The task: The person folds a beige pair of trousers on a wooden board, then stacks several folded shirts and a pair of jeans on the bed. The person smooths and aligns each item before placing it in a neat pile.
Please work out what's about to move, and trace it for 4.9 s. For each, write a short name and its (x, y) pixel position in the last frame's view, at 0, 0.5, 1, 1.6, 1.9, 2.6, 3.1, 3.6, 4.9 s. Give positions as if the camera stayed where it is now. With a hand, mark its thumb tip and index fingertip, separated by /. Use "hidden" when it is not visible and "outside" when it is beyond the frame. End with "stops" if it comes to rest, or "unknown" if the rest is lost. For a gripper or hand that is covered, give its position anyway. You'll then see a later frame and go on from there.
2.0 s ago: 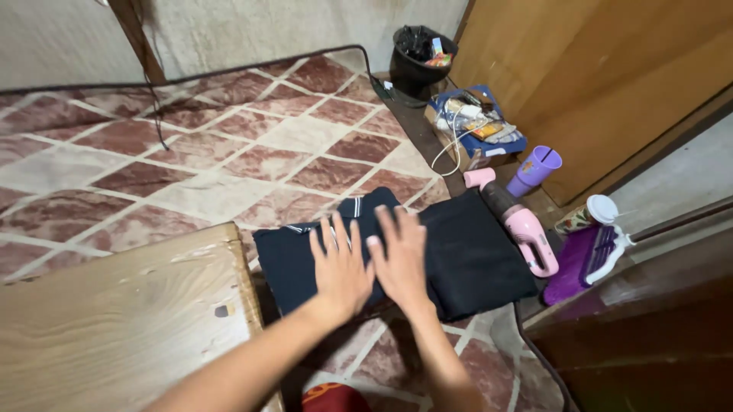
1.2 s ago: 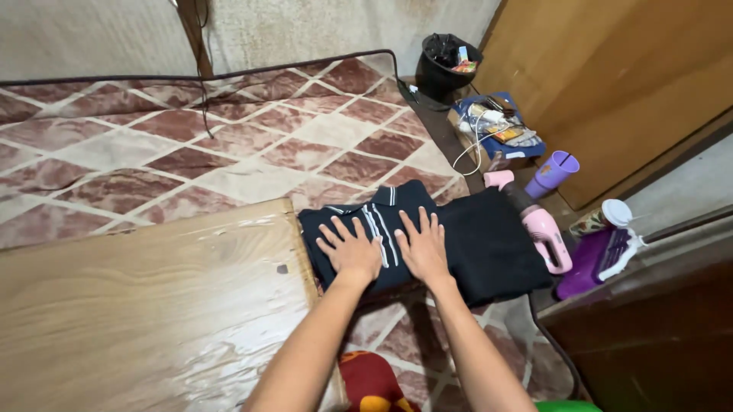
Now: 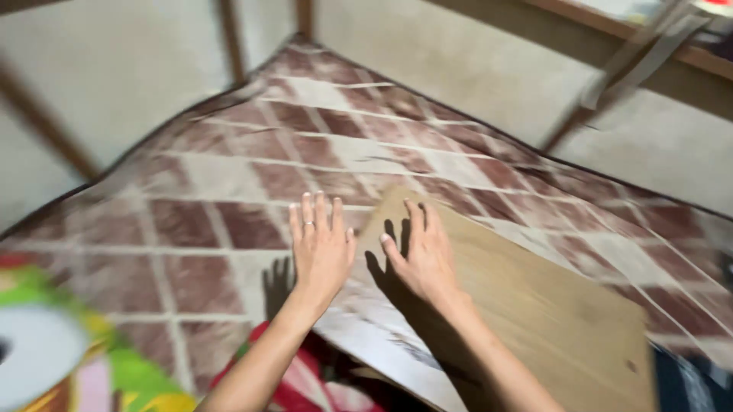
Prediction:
beige corduroy trousers: hidden outside outside outside outside (114, 292) (582, 174) (513, 270) (516, 284)
left hand: (350, 232)/(336, 199) (84, 331)/(32, 319) outside outside outside (76, 289)/(77, 278) (467, 184)/(479, 193) (481, 222)/(457, 177) (513, 180)/(504, 196)
right hand: (385, 238)/(411, 201) (160, 274)/(157, 223) outside outside (16, 367)/(21, 355) (181, 230)/(178, 216) (645, 138)/(663, 103) (542, 255)/(554, 222) (571, 247)/(580, 227)

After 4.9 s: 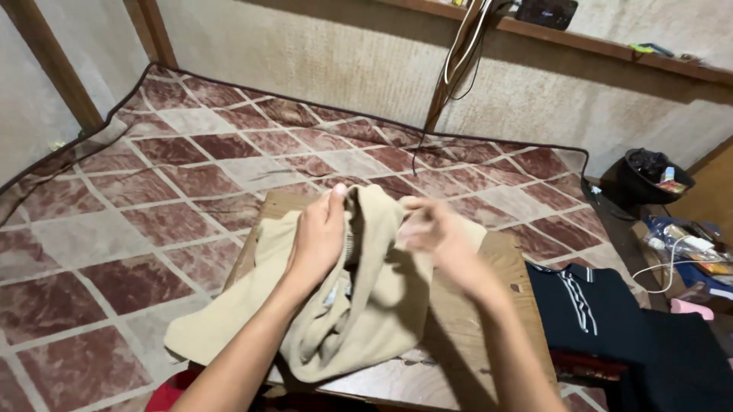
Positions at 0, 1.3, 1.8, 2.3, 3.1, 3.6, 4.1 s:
beige corduroy trousers: (349, 292) (398, 208) (413, 227) (394, 273) (466, 228) (400, 295) (400, 291)
left hand: (339, 187)/(343, 202) (283, 180)/(256, 138) (260, 117)/(221, 75) (258, 242)/(237, 185) (271, 133)/(268, 100) (274, 217)/(256, 184) (263, 201)/(280, 177)
right hand: (406, 233)/(416, 209) (634, 191)/(609, 167) (643, 143)/(654, 141) (474, 334)/(476, 274) outside (566, 362)/(553, 315) (573, 283)/(571, 286)

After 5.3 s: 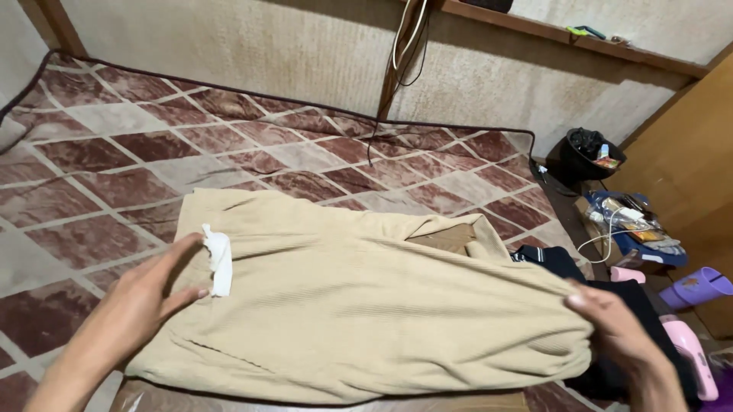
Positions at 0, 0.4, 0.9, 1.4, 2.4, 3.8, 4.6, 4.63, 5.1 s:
beige corduroy trousers: (366, 298) (363, 306) (371, 304) (349, 302) (347, 291) (336, 241) (319, 250) (308, 250) (296, 212)
left hand: (210, 287)/(198, 231) (208, 289)/(200, 239) (195, 299)/(188, 255) (118, 344)/(172, 315) (145, 313)/(142, 287) (124, 262)/(115, 270) (139, 232)/(146, 221) (130, 228)/(136, 214) (105, 136)/(80, 88)
right hand: (571, 299)/(549, 293) (504, 312)/(493, 319) (587, 300)/(617, 292) (417, 389)/(411, 374) (566, 335)/(564, 318) (527, 165)/(527, 162) (463, 212)/(476, 189) (465, 212)/(480, 183) (415, 212)/(372, 224)

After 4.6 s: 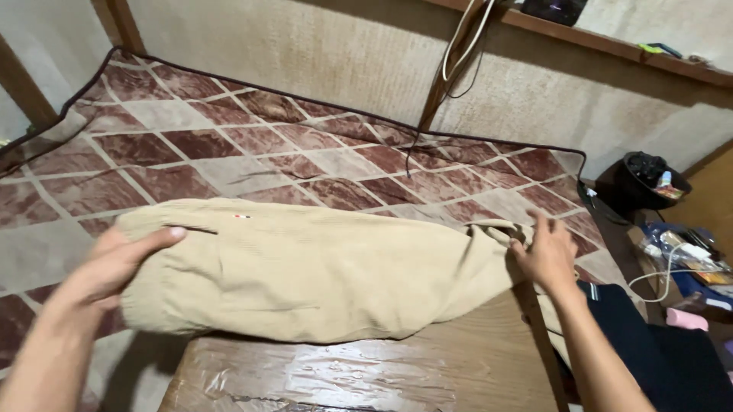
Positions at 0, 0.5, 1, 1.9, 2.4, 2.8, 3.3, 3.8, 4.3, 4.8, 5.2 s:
beige corduroy trousers: (349, 272) (348, 238) (412, 202) (385, 332) (405, 304) (406, 318) (389, 321) (390, 326) (400, 322) (382, 331) (400, 337)
left hand: (180, 237)/(186, 220) (178, 156)/(158, 104) (240, 149)/(247, 116) (194, 241)/(193, 244) (178, 230)/(185, 235) (184, 223)/(190, 232) (201, 248)/(164, 216) (381, 373)/(381, 318) (399, 392)/(421, 357) (456, 301)/(451, 265) (455, 308)/(463, 281)
right hand: (513, 244)/(533, 214) (466, 244)/(417, 250) (623, 205)/(604, 198) (681, 361)/(663, 345) (726, 307)/(700, 288) outside/(715, 329) (676, 363)/(673, 365) (521, 323)/(539, 290) (529, 299)/(539, 290) (532, 296)/(546, 294) (598, 356)/(618, 363)

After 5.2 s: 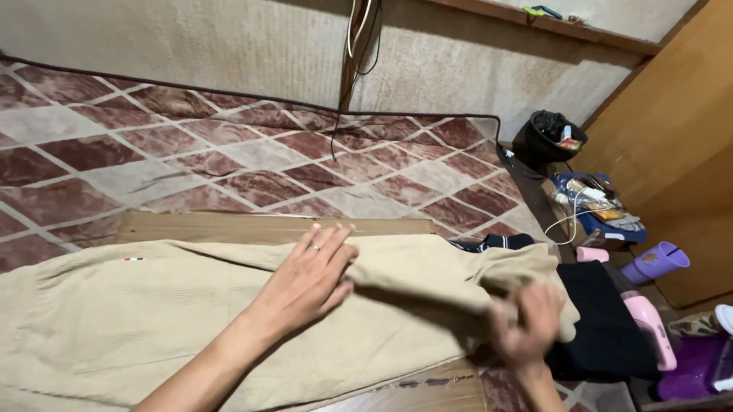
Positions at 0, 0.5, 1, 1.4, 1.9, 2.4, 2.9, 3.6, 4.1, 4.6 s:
beige corduroy trousers: (286, 326) (289, 317) (284, 323) (282, 319) (291, 317) (294, 315) (303, 313) (290, 310) (296, 311) (301, 308)
left hand: (348, 286)/(351, 257) (338, 339)/(331, 314) (326, 293)/(314, 267) (332, 237)/(325, 237) (320, 235)/(314, 230) (148, 273)/(114, 235) (135, 228)/(113, 226) (68, 276)/(81, 285) (58, 273)/(95, 282) (60, 269)/(58, 255)
right hand: (484, 303)/(503, 305) (536, 364)/(534, 342) (511, 297)/(518, 299) (525, 304)/(528, 309) (522, 240)/(542, 223) (527, 279)/(552, 280) (568, 269)/(583, 277) (412, 270)/(416, 235) (371, 254)/(377, 232) (395, 222)/(405, 221)

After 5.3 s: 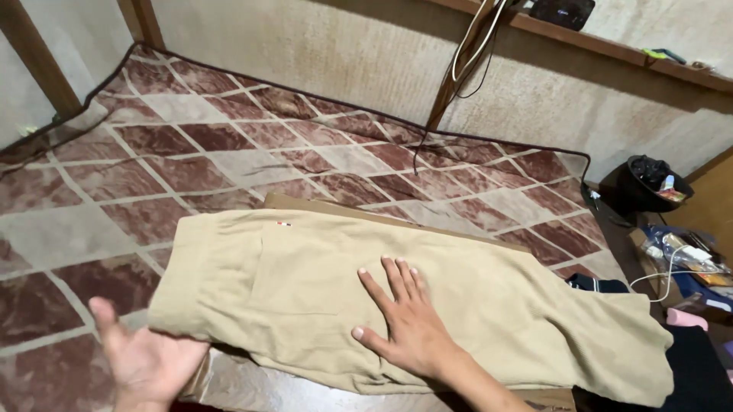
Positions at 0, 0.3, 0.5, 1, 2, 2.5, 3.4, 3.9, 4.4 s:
beige corduroy trousers: (407, 303) (413, 305) (411, 296) (395, 295) (458, 311) (458, 304) (459, 306) (392, 292) (377, 300)
left hand: (85, 291)/(192, 259) (241, 286)/(232, 259) (222, 249)/(231, 230) (226, 233)/(239, 230) (350, 350)/(383, 316) (357, 366)/(389, 334) (364, 288)/(330, 250) (285, 237)/(265, 207) (264, 241)/(238, 225)
right hand: (357, 331)/(365, 268) (358, 349)/(363, 276) (365, 358)/(366, 283) (355, 337)/(355, 276) (421, 253)/(438, 228) (390, 217)/(400, 211) (391, 282)/(412, 240) (439, 289)/(453, 249) (508, 272)/(518, 266)

